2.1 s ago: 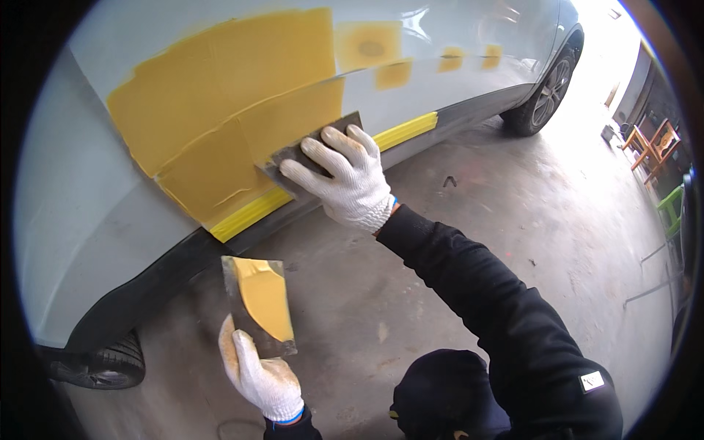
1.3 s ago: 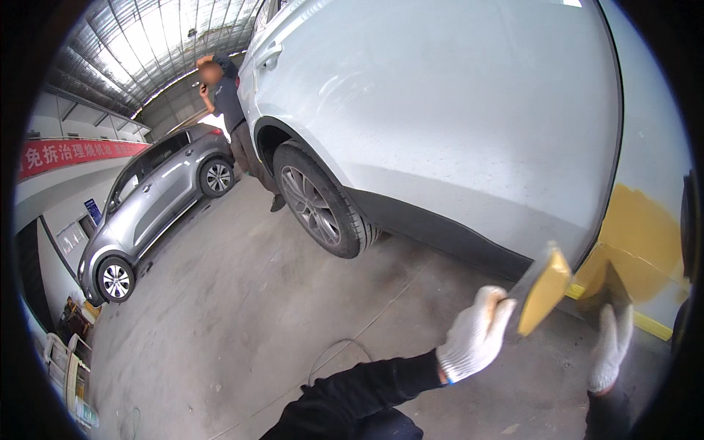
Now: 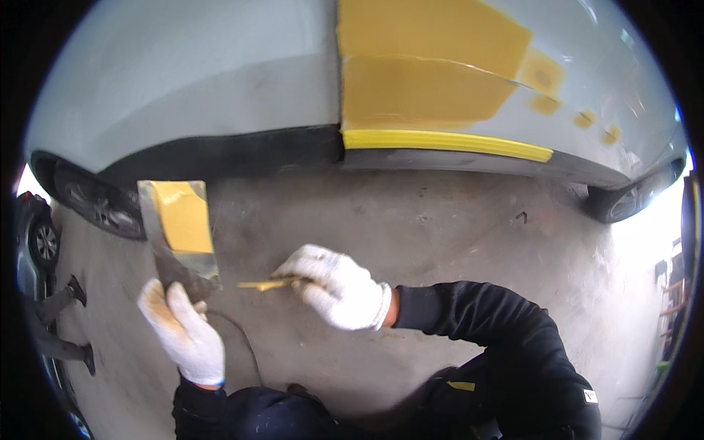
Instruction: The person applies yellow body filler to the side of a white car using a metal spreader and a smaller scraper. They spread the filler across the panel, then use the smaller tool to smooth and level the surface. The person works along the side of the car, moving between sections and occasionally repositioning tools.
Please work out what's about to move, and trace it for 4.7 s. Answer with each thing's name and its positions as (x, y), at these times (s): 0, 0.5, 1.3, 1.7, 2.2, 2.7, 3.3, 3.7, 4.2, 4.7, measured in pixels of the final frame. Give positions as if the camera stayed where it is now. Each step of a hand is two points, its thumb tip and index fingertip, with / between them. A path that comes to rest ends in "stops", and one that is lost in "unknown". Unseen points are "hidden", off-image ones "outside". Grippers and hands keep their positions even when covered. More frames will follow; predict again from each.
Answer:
wide metal spreader with yellow filler on its edge: (269, 285) (334, 274) (325, 260) (234, 247) (218, 301) (230, 429) (242, 430) (238, 427) (287, 382) (259, 284)
small metal scraper with a blob of yellow filler: (179, 236) (237, 397) (254, 423) stops
long rectangular metal blade: hidden hidden outside outside outside outside outside outside (230, 424) (273, 404)
left hand: (173, 288)/(156, 279) (246, 412)/(246, 409) outside outside outside outside outside outside outside outside/(265, 435)
right hand: (303, 288)/(284, 276) (344, 272)/(332, 267) (321, 257)/(326, 247) (234, 244)/(235, 237) (224, 293)/(217, 288) (215, 419)/(217, 421) (238, 425)/(223, 420) (218, 428)/(220, 409) (277, 317)/(233, 401) (323, 262)/(256, 232)

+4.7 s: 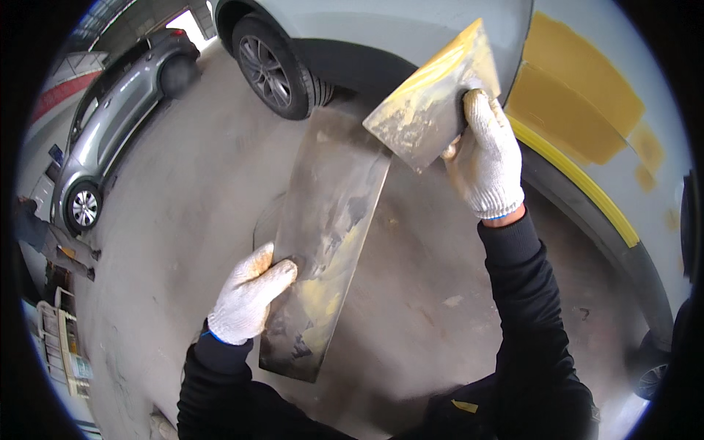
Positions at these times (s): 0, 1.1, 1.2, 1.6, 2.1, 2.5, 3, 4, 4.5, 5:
wide metal spreader with yellow filler on its edge: (436, 99) (279, 304) (273, 404) (373, 98) (278, 244) (262, 265) (254, 307) (247, 288) (362, 119) (238, 331)
long rectangular metal blade: (324, 244) (266, 242) (250, 257) (278, 279) (286, 315) (283, 318) (265, 266) (270, 305) (277, 293) (296, 256)
left hand: (286, 268)/(299, 253) (242, 237)/(263, 243) (232, 237)/(255, 253) (278, 277)/(298, 317) (297, 270)/(328, 314) (295, 258)/(323, 293) (260, 249)/(306, 281) (254, 277)/(294, 315) (286, 263)/(313, 310) (283, 264)/(326, 254)
right hand: (479, 99)/(452, 76) (300, 334)/(290, 303) (295, 407)/(270, 380) (401, 109)/(387, 94) (300, 275)/(294, 255) (285, 296)/(281, 263) (271, 326)/(267, 300) (255, 320)/(258, 303) (384, 130)/(378, 116) (265, 367)/(260, 334)

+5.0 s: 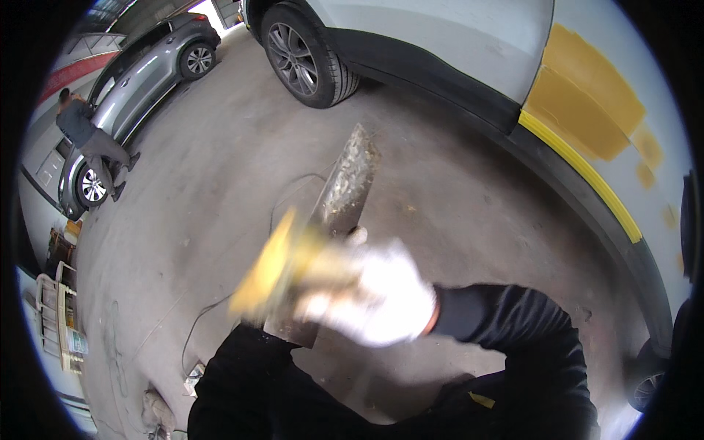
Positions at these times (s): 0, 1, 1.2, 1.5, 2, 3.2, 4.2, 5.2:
wide metal spreader with yellow filler on its edge: (283, 269) (378, 145) (430, 101) (357, 141) (272, 312) (462, 111) (383, 191) (367, 221)
long rectangular metal blade: (330, 220) (325, 255) (339, 240) (327, 256) (315, 242) (345, 240) (329, 240) (320, 251)
left hand: (321, 222)/(359, 219) (335, 231)/(355, 272) (339, 242)/(356, 281) (346, 238)/(356, 279) (327, 216)/(342, 240) (337, 221)/(334, 244) (311, 222)/(305, 206) (315, 207)/(311, 194)
right hand: (306, 308)/(303, 275) (383, 157)/(384, 146) (431, 112)/(426, 108) (369, 165)/(368, 152) (293, 325)/(284, 300) (470, 114)/(466, 113) (412, 182)/(411, 170) (379, 251)/(376, 231)

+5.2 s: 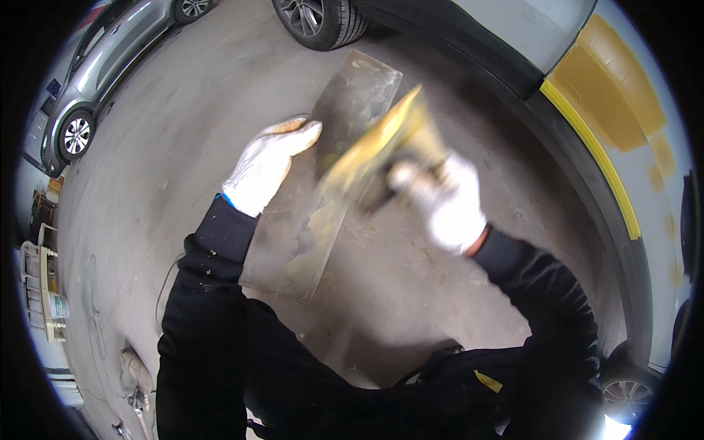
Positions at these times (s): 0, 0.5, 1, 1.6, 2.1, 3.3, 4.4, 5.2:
wide metal spreader with yellow filler on its edge: (380, 150) (337, 215) (429, 82) (403, 120) (395, 118) (411, 147) (401, 169) (396, 182)
long rectangular metal blade: (313, 185) (323, 173) (325, 152) (333, 172) (331, 170) (338, 177) (330, 194) (328, 196)
left hand: (316, 131)/(310, 121) (308, 124)/(306, 126) (299, 115)/(303, 113) (329, 121)/(331, 139) (322, 120)/(322, 141) (332, 135)/(333, 146) (331, 137)/(331, 160) (328, 136)/(328, 159)
right hand: (391, 186)/(387, 164) (354, 239)/(351, 216) (446, 89)/(439, 80) (409, 137)/(408, 129) (395, 148)/(392, 137) (385, 174)/(379, 149) (379, 195)/(371, 172) (370, 208)/(363, 190)

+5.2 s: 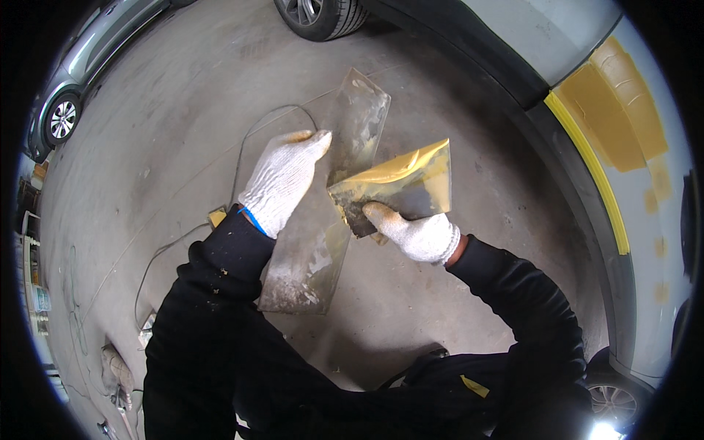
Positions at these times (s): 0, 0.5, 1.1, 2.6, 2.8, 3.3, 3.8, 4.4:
wide metal spreader with yellow filler on its edge: (396, 187) (382, 205) (370, 232) (476, 120) (484, 133) (392, 239) (400, 240) (478, 125)
long rectangular metal blade: (322, 198) (323, 191) (324, 188) (308, 155) (332, 192) (364, 162) (365, 161) (330, 175)
left hand: (327, 133)/(325, 157) (320, 132)/(316, 153) (314, 130)/(314, 147) (300, 123)/(319, 154) (328, 132)/(340, 170) (348, 156)/(379, 178) (352, 140)/(380, 178) (321, 110)/(338, 155)
right hand: (368, 214)/(360, 193) (352, 233)/(343, 220) (338, 261)/(325, 239) (433, 135)/(425, 118) (429, 160)/(422, 129) (396, 221)/(365, 206) (404, 222)/(375, 203) (439, 154)/(434, 123)

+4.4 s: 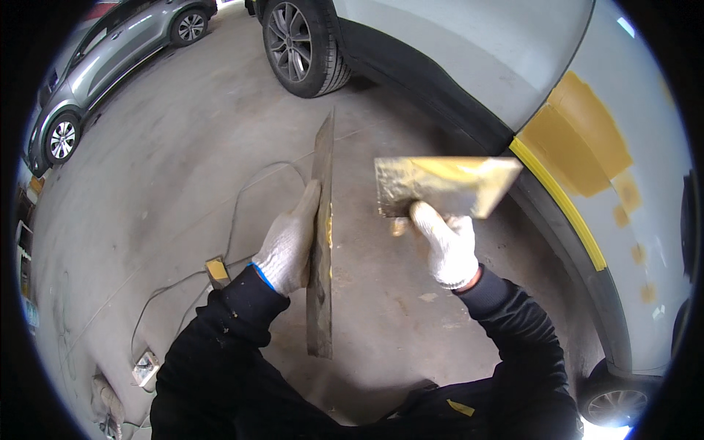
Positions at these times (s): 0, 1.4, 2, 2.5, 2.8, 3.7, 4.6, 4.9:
wide metal spreader with yellow filler on its edge: (442, 186) (404, 239) (415, 177) (400, 184) (378, 247) (419, 212) (378, 256) (412, 164)
long rectangular metal blade: (322, 233) (333, 239) (328, 223) (334, 224) (299, 208) (303, 222) (306, 241) (307, 235)
left hand: (314, 178)/(328, 216) (313, 182)/(334, 215) (322, 183)/(329, 198) (326, 199)/(322, 208) (287, 174)/(269, 168) (284, 175)/(291, 176) (292, 193)/(302, 197) (293, 199)/(293, 195)
right hand: (410, 213)/(406, 187) (371, 245)/(370, 224) (408, 203)/(396, 185) (393, 220)/(385, 209) (370, 272)/(362, 252) (401, 222)/(396, 203) (369, 245)/(364, 233) (395, 190)/(393, 197)

